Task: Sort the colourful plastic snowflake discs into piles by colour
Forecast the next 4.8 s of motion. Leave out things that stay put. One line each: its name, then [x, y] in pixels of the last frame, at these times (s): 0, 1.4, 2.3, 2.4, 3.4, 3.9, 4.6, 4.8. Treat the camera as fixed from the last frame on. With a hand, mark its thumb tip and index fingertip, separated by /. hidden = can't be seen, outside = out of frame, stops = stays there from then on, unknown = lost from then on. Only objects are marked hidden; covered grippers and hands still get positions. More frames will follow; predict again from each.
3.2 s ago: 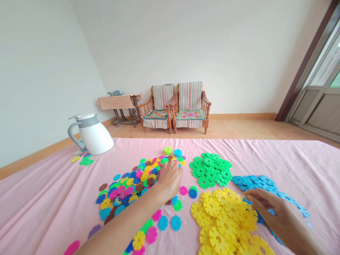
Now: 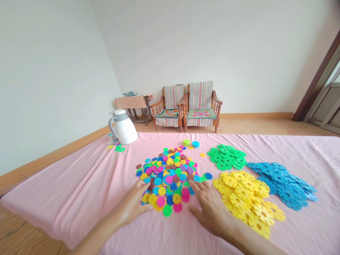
pile of mixed-colour discs: [168, 177] [172, 169] [178, 160] stops
pile of blue discs: [282, 183] [282, 183] [271, 175] [270, 175] [293, 166] [304, 168] stops
pile of green discs: [227, 157] [227, 157] [227, 157] [227, 157] [227, 157] [229, 154] [231, 151] [235, 147]
left hand: [151, 204]/[157, 185] [164, 183]/[166, 176] [247, 184]/[252, 181] [251, 182]/[255, 179] [276, 166]/[276, 164] [224, 166]/[223, 150] [227, 163]/[225, 150] [234, 160]/[231, 147]
right hand: [193, 204]/[189, 183] [207, 177]/[202, 174] [272, 184]/[258, 171] [275, 183]/[262, 169] [279, 170]/[268, 160] [248, 162]/[244, 147] [236, 162]/[237, 144] [241, 158]/[240, 142]

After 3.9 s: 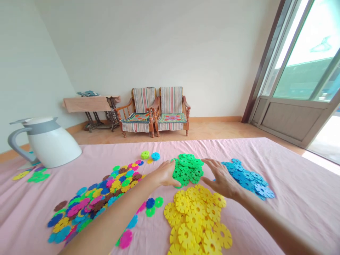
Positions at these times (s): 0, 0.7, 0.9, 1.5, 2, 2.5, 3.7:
pile of yellow discs: [197, 220] [197, 220] [197, 220] [197, 220] [197, 220] [197, 220] [217, 236]
pile of green discs: [188, 169] [190, 165] [195, 159] [197, 162] stops
left hand: [181, 186]/[182, 165] [186, 180]/[186, 162] [193, 174]/[192, 158] [187, 174]/[186, 158] [186, 188]/[186, 175] [180, 200]/[183, 185] outside/[210, 206]
right hand: [204, 177]/[201, 160] [196, 177]/[197, 155] [200, 171]/[200, 152] [219, 174]/[213, 168] [222, 167]/[216, 161] [219, 178]/[215, 177] [203, 223]/[197, 208]

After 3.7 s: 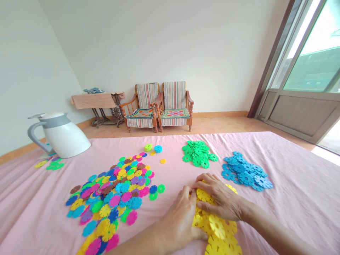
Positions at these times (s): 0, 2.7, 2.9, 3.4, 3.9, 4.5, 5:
pile of mixed-colour discs: [113, 196] [104, 192] [102, 197] [109, 191] stops
pile of yellow discs: [214, 220] [223, 202] stops
left hand: [211, 246]/[207, 192] [108, 237]/[117, 223] [90, 228]/[100, 209] [89, 213]/[93, 198] [89, 212]/[94, 201] stops

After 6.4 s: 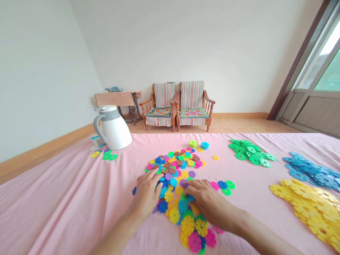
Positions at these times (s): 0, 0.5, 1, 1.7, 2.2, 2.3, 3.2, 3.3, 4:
pile of mixed-colour discs: [177, 190] [183, 193] [185, 191] [184, 191] [186, 195] [186, 196] [188, 195] [188, 195] [187, 200]
left hand: [160, 182]/[164, 175] [166, 188]/[171, 188] [186, 214]/[190, 200] [173, 159]/[172, 153] [181, 162]/[182, 165] [184, 166]/[186, 169] [195, 156]/[198, 156] [195, 168]/[199, 169] [164, 162]/[166, 158]
right hand: [196, 200]/[185, 198] [214, 180]/[209, 178] [223, 177]/[219, 173] [188, 159]/[186, 153] [182, 162]/[185, 162] [186, 166]/[189, 166] [204, 158]/[199, 156] [210, 167]/[202, 167] [219, 169]/[208, 163]

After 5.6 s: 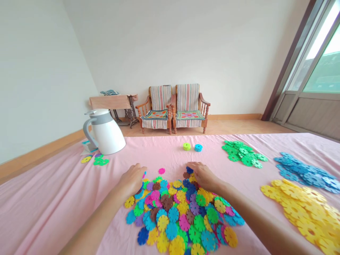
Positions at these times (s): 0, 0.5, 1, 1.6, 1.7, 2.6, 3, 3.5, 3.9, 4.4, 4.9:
dark blue snowflake disc: hidden [149, 193] [150, 189] [163, 163] [165, 160] stops
dark blue snowflake disc: hidden hidden [192, 185] [192, 185] [192, 185] [192, 184] [172, 161] [164, 159] stops
brown snowflake disc: hidden hidden hidden hidden hidden hidden hidden [228, 190] [226, 188] [223, 173] [213, 161]
left hand: [140, 176]/[147, 174] [158, 180]/[167, 179] [148, 193]/[153, 191] [161, 163]/[164, 161] [163, 160]/[166, 158] [194, 189]/[197, 183] [170, 160]/[173, 160] [158, 163]/[161, 160] [157, 183]/[160, 184] [154, 182]/[158, 184] [154, 184]/[159, 185]
right hand: [196, 174]/[185, 170] [215, 185]/[203, 184] [223, 180]/[217, 178] [222, 179]/[216, 179] [221, 179]/[216, 179] [221, 181]/[216, 182] [222, 180]/[216, 179] [226, 181]/[223, 180] [229, 189]/[226, 187] [222, 171]/[224, 173] [220, 161]/[219, 162]

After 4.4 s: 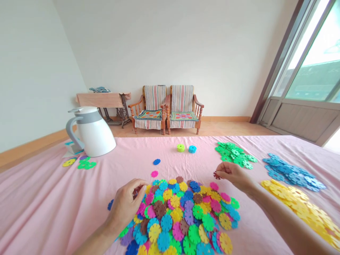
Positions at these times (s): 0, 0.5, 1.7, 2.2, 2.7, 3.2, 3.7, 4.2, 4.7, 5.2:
brown snowflake disc: [217, 175] [207, 163] stops
pink snowflake disc: [214, 186] [214, 186] [189, 161] stops
pink snowflake disc: [225, 196] [225, 196] [225, 196] [225, 196] [226, 194] [200, 168] [189, 164] stops
left hand: [146, 187]/[150, 188] [146, 189]/[151, 189] [145, 188]/[149, 187] [145, 188]/[150, 188] [146, 189]/[150, 188] [146, 189]/[150, 188] [146, 189]/[150, 188] [146, 189]/[151, 190] [150, 202]/[153, 196] [152, 196]/[156, 181]
right hand: [216, 173]/[217, 175] [213, 163]/[212, 163] [191, 161]/[189, 160] [214, 177]/[213, 177] [229, 200]/[229, 196] [202, 168]/[201, 170] [197, 167]/[195, 166] [205, 182]/[204, 183] [207, 181]/[204, 182] [203, 182]/[200, 181]

